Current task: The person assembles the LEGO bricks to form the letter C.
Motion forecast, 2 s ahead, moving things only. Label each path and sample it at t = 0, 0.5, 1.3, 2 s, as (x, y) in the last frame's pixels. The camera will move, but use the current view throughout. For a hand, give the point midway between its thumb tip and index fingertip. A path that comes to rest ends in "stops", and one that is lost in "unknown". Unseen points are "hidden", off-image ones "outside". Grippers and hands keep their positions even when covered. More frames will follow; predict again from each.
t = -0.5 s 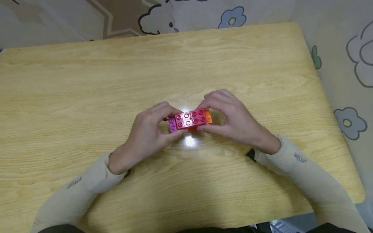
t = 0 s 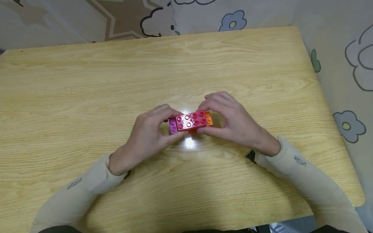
multicolored LEGO brick assembly: (191, 122) (191, 122) (190, 122) (188, 112)
left hand: (185, 126) (185, 126) (176, 127) (174, 110)

